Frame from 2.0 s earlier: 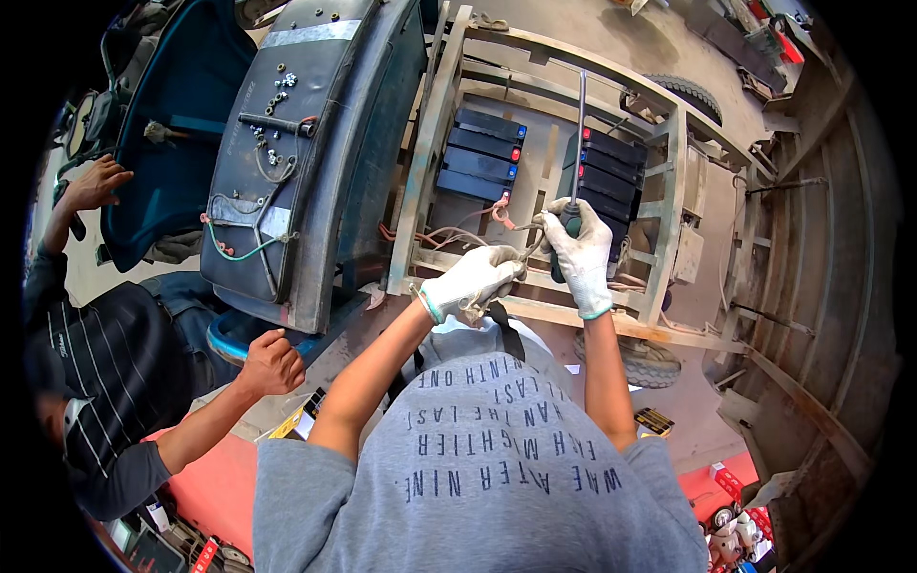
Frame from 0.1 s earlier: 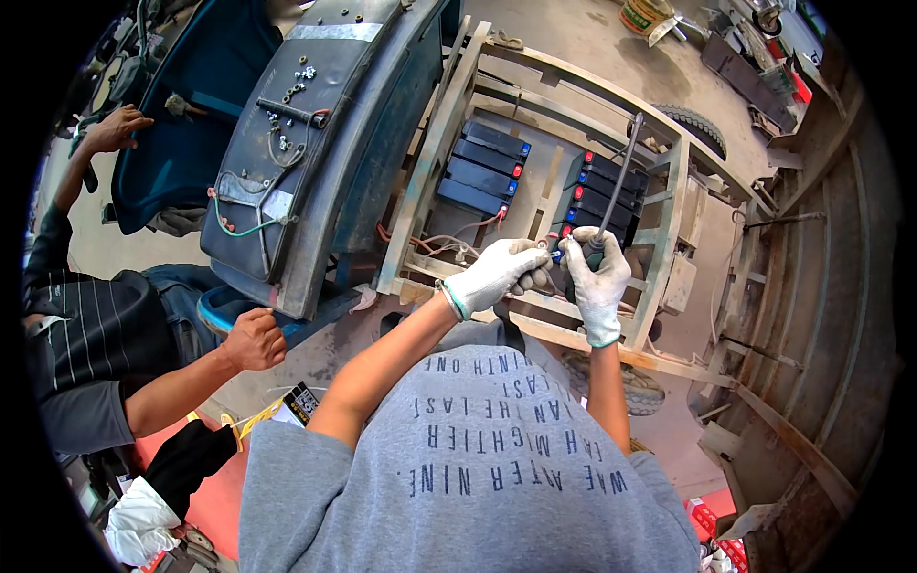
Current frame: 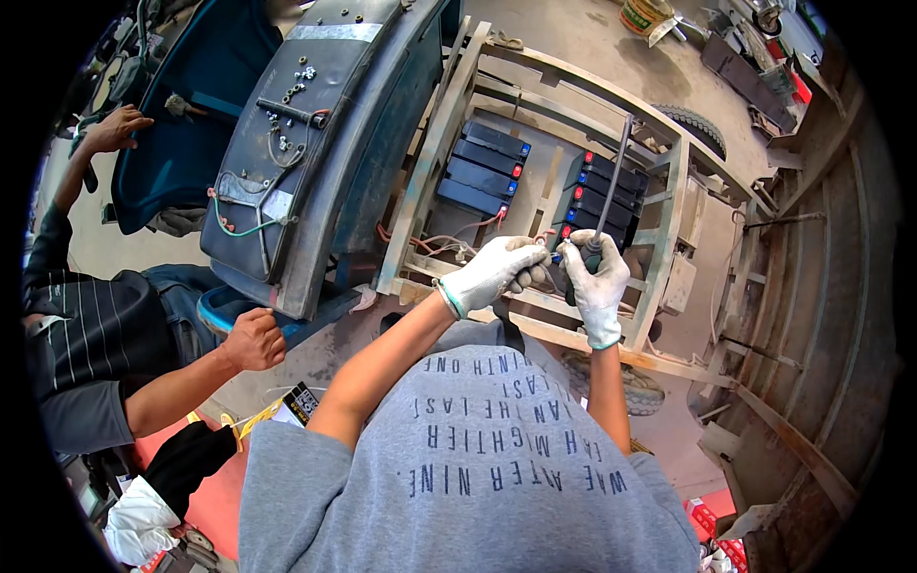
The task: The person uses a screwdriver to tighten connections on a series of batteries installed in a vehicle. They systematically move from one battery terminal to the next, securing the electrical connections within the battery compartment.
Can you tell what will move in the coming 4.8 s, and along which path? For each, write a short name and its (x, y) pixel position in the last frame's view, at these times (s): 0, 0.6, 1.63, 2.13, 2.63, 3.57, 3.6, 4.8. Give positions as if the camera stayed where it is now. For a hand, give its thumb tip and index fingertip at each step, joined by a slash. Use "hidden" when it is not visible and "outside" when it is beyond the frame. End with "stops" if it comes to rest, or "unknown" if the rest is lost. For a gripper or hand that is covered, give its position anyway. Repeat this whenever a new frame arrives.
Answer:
green-handled screwdriver: (596, 241) (586, 249) (585, 244) (583, 243) (585, 240) (576, 205) stops
short gray jumper wire: (545, 258) (548, 254) (551, 253) (548, 254) (544, 243) (516, 180) (514, 180) (485, 195)
left hand: (543, 248)/(544, 262) (544, 255)/(540, 264) (551, 265)/(550, 257) (552, 247)/(552, 242) (541, 227)/(540, 229) (509, 167)/(512, 171) (508, 166)/(511, 170) (518, 176)/(518, 182)
right hand: (567, 245)/(574, 239) (560, 254)/(565, 247) (560, 255)/(565, 246) (563, 237)/(564, 236) (581, 232)/(574, 225) (599, 225)/(600, 209) (597, 223)/(597, 209) (588, 224)/(591, 207)

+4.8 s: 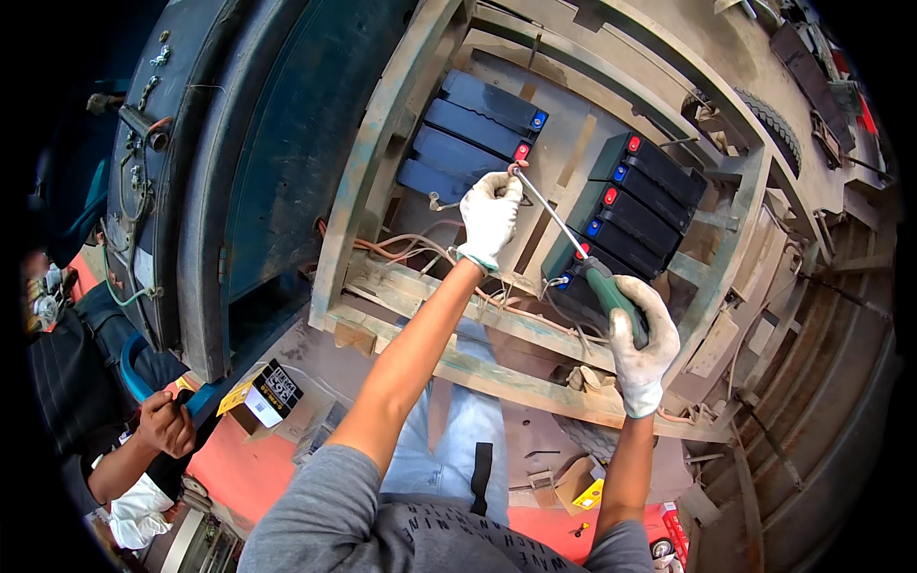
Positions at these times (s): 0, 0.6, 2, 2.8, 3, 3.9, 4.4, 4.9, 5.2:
green-handled screwdriver: (590, 264) (586, 161) (544, 141) (541, 142) (539, 139) (543, 140) (546, 144) (561, 148) (554, 148)
short gray jumper wire: (456, 203) (486, 185) (539, 165) stops
left hand: (514, 175)/(514, 182) (532, 165)/(534, 169) (542, 153)/(562, 142) (541, 139)/(552, 135) (540, 138)/(553, 136) (549, 137)/(562, 130) (558, 148)/(564, 143) stops
right hand: (613, 312)/(627, 282) (621, 176)/(632, 152) (559, 143)/(566, 120) (547, 143)/(548, 117) (551, 146)/(551, 120) (561, 144)/(566, 124) (559, 127)/(577, 136) (569, 154)/(587, 148) (555, 141)/(578, 159)

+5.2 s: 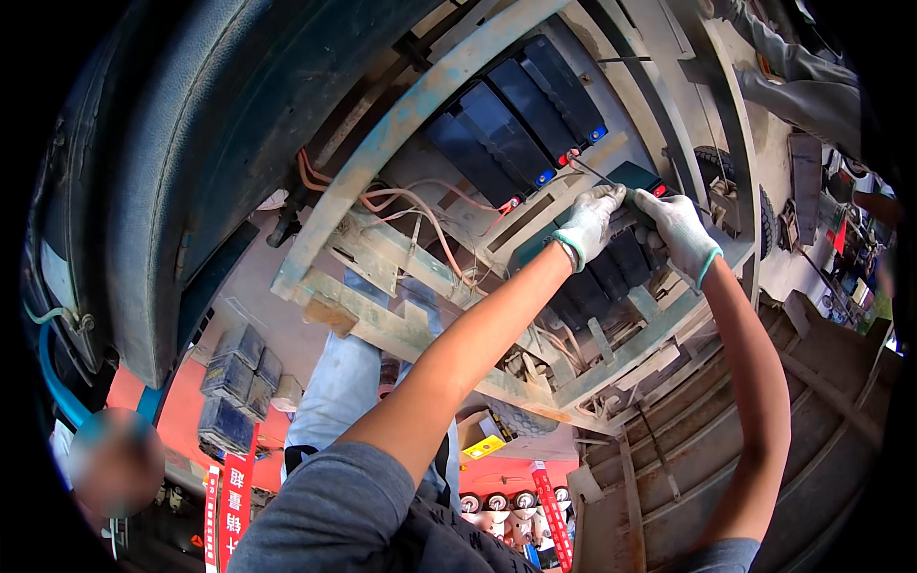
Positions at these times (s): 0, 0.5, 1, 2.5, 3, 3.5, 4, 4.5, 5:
green-handled screwdriver: (622, 193) (620, 189) (604, 188) (599, 208) (646, 205) (652, 192) (633, 189) (608, 187) (637, 188)
left hand: (620, 190)/(626, 191) (481, 275)/(485, 268) (371, 275)/(360, 270) (381, 248)/(374, 241) (667, 210)/(678, 194) (696, 204)/(649, 179) (673, 223)/(656, 194) (674, 188)/(655, 172) (683, 174)/(668, 153)
right hand: (633, 195)/(643, 222) (626, 193)/(641, 208) (614, 190)/(625, 191) (592, 214)/(606, 208) (594, 203)/(601, 189) (609, 185)/(629, 166) (614, 161)/(626, 158) (561, 191)/(564, 164) (597, 147)/(621, 141)

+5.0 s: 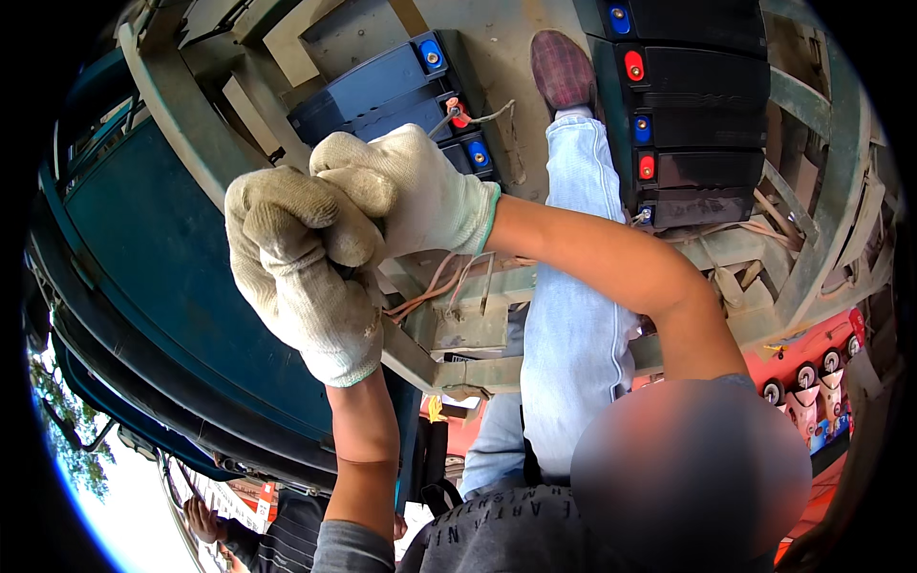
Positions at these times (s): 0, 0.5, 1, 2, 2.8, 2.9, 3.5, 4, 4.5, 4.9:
green-handled screwdriver: (437, 127) (394, 194) (359, 258) (340, 233) (426, 397) (453, 463) (522, 485) (457, 412) (568, 335) (565, 327)
short gray jumper wire: (506, 107) (506, 107) (506, 107) (506, 107) (506, 107) (506, 107) (506, 107) (506, 107) (487, 135) (501, 135)
small silver terminal bolt: hidden hidden hidden hidden hidden hidden hidden (437, 401) (565, 270) (570, 262)
left hand: (265, 235)/(281, 173) (377, 179)/(405, 143) (282, 262)/(312, 217) (341, 172)/(361, 189) (259, 467)/(255, 446) (212, 462)/(206, 447) (164, 435)/(165, 423) (420, 392)/(443, 385) (515, 143)/(494, 133) (530, 149)/(532, 145)
right hand: (328, 236)/(323, 183) (327, 198)/(347, 148) (385, 259)/(383, 228) (322, 179)/(338, 150) (365, 389)/(357, 342) (399, 457)/(393, 416) (473, 468)/(477, 455) (435, 419)/(436, 403) (574, 283)/(574, 255) (584, 276)/(574, 240)

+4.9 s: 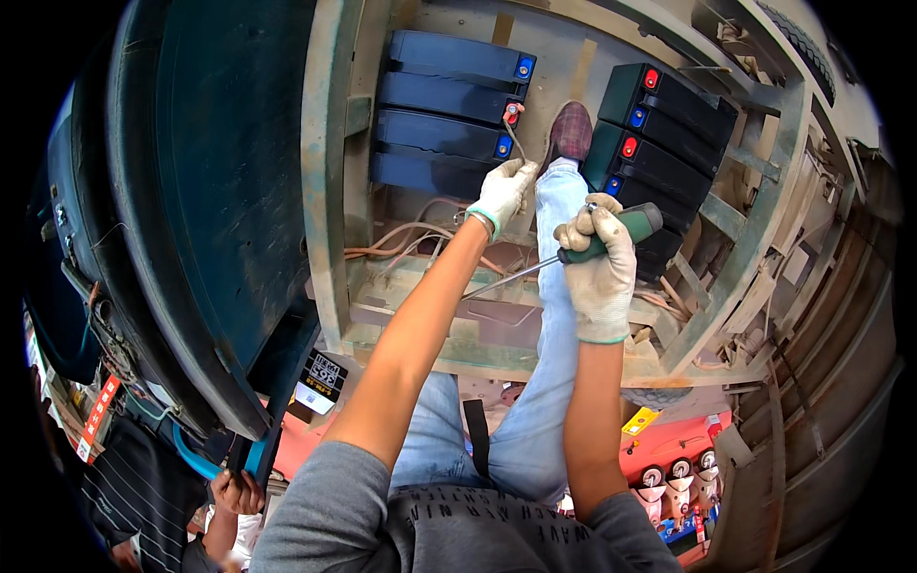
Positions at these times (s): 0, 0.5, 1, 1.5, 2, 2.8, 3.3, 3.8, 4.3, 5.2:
green-handled screwdriver: (567, 255) (543, 254) (513, 263) (499, 252) (487, 176) (507, 155) (605, 175) (587, 189) (570, 194) (567, 171)
short gray jumper wire: (517, 146) (528, 156) (506, 165) (488, 171) (499, 139) (497, 138) (533, 141) (542, 137) (543, 137) (537, 133)
small silver terminal bolt: (590, 208) (547, 207) (505, 219) (481, 212) (459, 180) (471, 163) (501, 153) (509, 154) stops
left hand: (533, 165)/(527, 166) (534, 213)/(531, 205) (460, 202)/(479, 219) (453, 190)/(448, 177) (459, 195)/(457, 179) (464, 172)/(464, 163) (501, 163)/(508, 163) (510, 166)/(517, 165) (510, 165)/(514, 163) (515, 155)/(524, 155)
right hand: (601, 214)/(594, 198) (564, 209)/(558, 195) (513, 218)/(511, 213) (491, 213)/(493, 206) (459, 182)/(465, 176) (481, 153)/(492, 159) (645, 172)/(646, 161) (644, 190)/(633, 180) (592, 217)/(602, 187) (599, 195)/(612, 157)

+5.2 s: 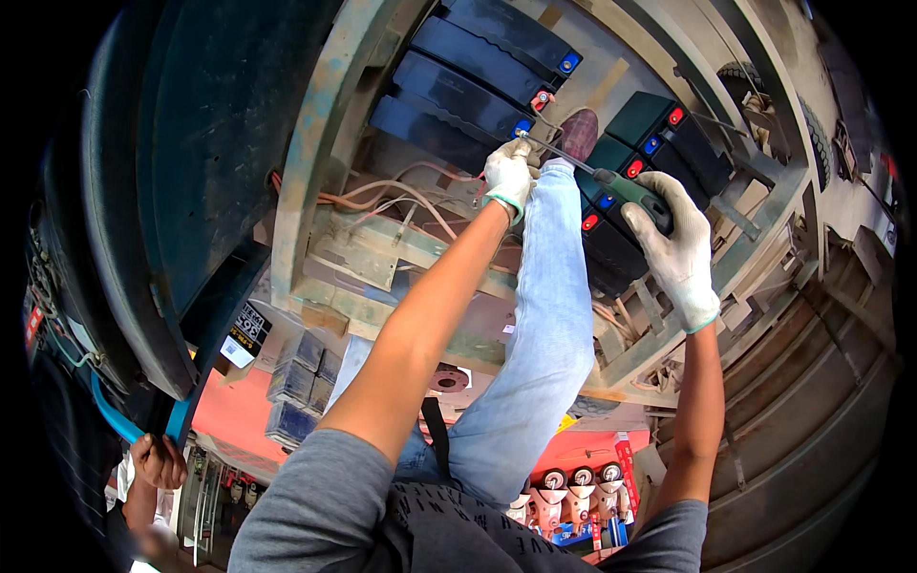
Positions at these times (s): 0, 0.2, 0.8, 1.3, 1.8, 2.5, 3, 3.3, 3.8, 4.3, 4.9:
green-handled screwdriver: (602, 176) (602, 167) (580, 139) (552, 166) (559, 167) (563, 174) (566, 168) (566, 170) (571, 175) stops
left hand: (524, 142)/(532, 145) (523, 138)/(532, 141) (519, 134)/(531, 136) (517, 135)/(527, 130) (518, 144)/(525, 143) (541, 147)/(574, 142) (554, 147)/(564, 127) (551, 149)/(578, 131) (560, 151)/(580, 154) (572, 151)/(586, 155) (570, 153)/(584, 156)
right hand: (628, 209)/(647, 179) (630, 194)/(645, 167) (603, 159)/(601, 118) (574, 197)/(567, 154) (583, 209)/(575, 170) (565, 189)/(580, 171) (604, 197)/(577, 155) (587, 198)/(569, 152) (579, 171)/(596, 185) (589, 177)/(597, 188) (580, 181)/(611, 187)

